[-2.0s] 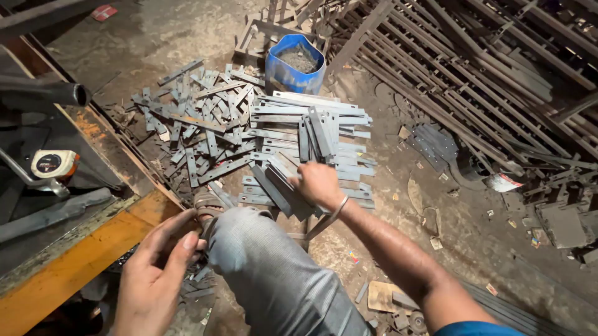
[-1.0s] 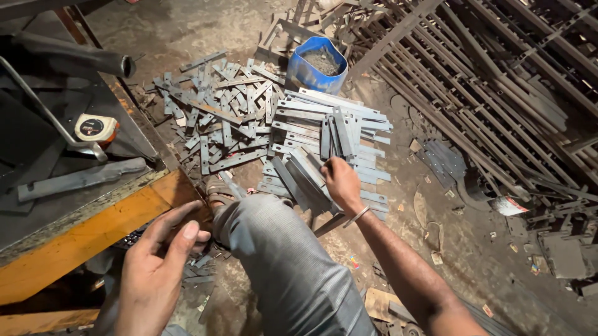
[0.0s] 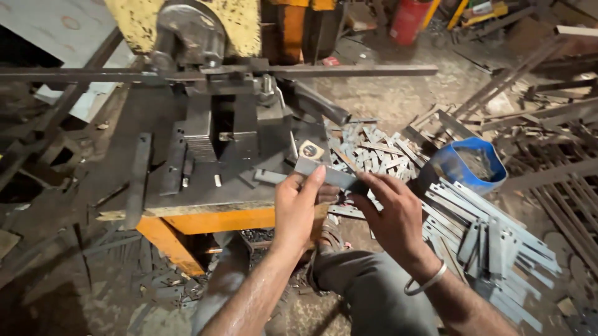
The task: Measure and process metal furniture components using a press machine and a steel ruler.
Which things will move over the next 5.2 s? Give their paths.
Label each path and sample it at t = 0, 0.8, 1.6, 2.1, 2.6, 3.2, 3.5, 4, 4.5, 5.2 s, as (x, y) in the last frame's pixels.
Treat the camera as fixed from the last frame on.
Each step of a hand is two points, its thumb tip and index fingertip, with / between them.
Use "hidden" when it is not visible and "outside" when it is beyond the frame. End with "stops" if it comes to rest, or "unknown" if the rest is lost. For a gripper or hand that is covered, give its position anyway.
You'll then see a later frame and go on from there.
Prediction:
flat grey metal strip: (332, 176) (262, 75) (242, 75) (245, 76) (242, 72) (244, 74) (240, 73) (245, 72) (346, 145) (501, 233)
left hand: (319, 170)/(330, 177) (234, 112)/(230, 104) (224, 119)/(220, 107) (232, 111)/(219, 109) (234, 109)/(223, 109) (236, 109)/(223, 112) (233, 107)/(220, 112) (234, 109)/(220, 114) (223, 102)/(213, 105) (278, 214)/(280, 215)
right hand: (351, 196)/(360, 175) (280, 84)/(284, 73) (256, 81)/(260, 60) (257, 80)/(262, 60) (256, 81)/(258, 65) (254, 80)/(258, 60) (252, 80)/(255, 62) (264, 79)/(262, 69) (365, 165)/(375, 147) (480, 246)/(493, 246)

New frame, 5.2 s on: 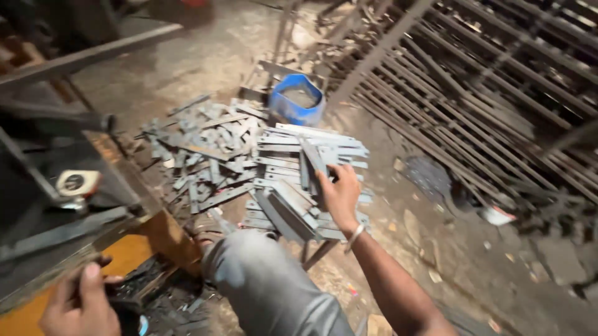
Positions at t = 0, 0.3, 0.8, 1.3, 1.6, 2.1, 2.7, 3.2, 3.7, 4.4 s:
flat grey metal strip: (314, 158) (318, 162) (326, 171) stops
flat grey metal strip: hidden hidden hidden (299, 190) (296, 189) (269, 193) (86, 222) (36, 250) (37, 271) (69, 282)
left hand: (94, 269)/(103, 266) (109, 261)/(115, 256) (92, 287)/(99, 286) (64, 307)/(77, 300) (63, 311)/(72, 298) (140, 263)/(150, 254) (41, 237)/(69, 232) outside outside outside/(23, 277)
right hand: (317, 173)/(327, 167) (328, 169)/(338, 168) (305, 197)/(313, 190) (296, 213)/(300, 206) (299, 205)/(303, 202) (280, 195)/(276, 192) (144, 225)/(132, 197) (160, 227)/(145, 236) (166, 272)/(154, 269) (168, 293)/(149, 287)

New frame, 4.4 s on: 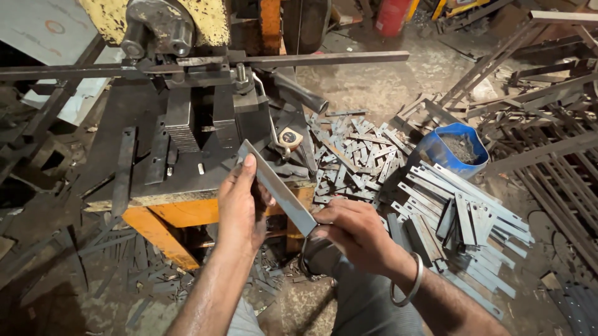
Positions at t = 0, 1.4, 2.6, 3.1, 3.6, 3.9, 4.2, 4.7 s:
flat grey metal strip: (278, 189) (278, 160) (265, 227) (258, 159) (261, 194) (267, 223) (267, 231) (280, 185)
left hand: (249, 158)/(258, 172) (179, 228)/(190, 224) (261, 259)/(254, 237) (212, 270)/(191, 245) (227, 254)/(209, 231) (250, 255)/(249, 228) (248, 241)/(244, 233) (258, 187)/(263, 196)
right hand: (321, 233)/(315, 221) (266, 169)/(266, 167) (282, 200)/(271, 218) (255, 162)/(256, 164) (263, 179)/(265, 187) (277, 201)/(273, 214) (295, 221)/(295, 242) (307, 207)/(311, 180)

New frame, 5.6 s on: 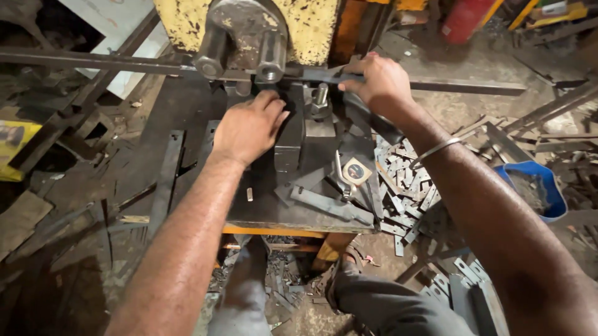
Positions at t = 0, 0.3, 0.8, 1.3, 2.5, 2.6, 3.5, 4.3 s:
flat grey metal strip: (325, 76) (311, 74) (301, 75) stops
left hand: (286, 118)/(279, 106) (284, 117)/(277, 107) (280, 117)/(272, 110) (279, 117)/(270, 112) (275, 113)/(261, 110) (276, 111)/(261, 111) (278, 115)/(264, 110) (286, 112)/(267, 120)
right hand: (341, 89)/(353, 76) (331, 86)/(347, 67) (322, 84)/(325, 73) (321, 83)/(320, 70) (310, 81)/(321, 67) (312, 83)/(323, 68) (311, 80)/(320, 59) (309, 80)/(318, 62)

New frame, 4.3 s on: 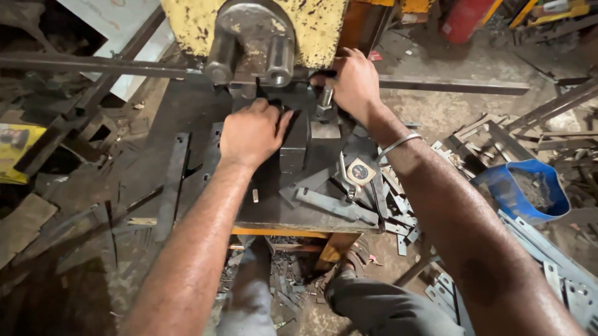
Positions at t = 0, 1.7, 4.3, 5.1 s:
flat grey metal strip: (305, 74) (443, 152) (594, 302) (594, 302)
flat grey metal strip: hidden hidden (521, 299) (477, 328)
right hand: (313, 81)/(322, 63) (479, 177)/(490, 172) (506, 316)/(513, 317) outside

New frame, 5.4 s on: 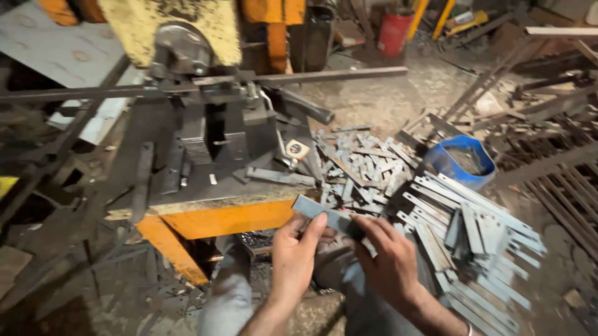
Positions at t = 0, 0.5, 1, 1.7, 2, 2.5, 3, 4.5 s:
flat grey metal strip: (329, 217) (309, 91) (264, 84) (240, 84) (239, 84) (239, 83) (241, 86) (286, 94)
left hand: (323, 219)/(327, 226) (225, 124)/(222, 123) (233, 119)/(225, 116) (231, 117)/(217, 110) (231, 116)/(216, 109) (230, 116)/(213, 113) (229, 118)/(218, 118) (226, 117)/(212, 120)
right hand: (352, 243)/(354, 215) (322, 105)/(326, 93) (277, 92)/(279, 82) (248, 91)/(252, 77) (249, 91)/(252, 79) (245, 89)/(249, 75) (245, 90)/(250, 75) (301, 101)/(303, 90)

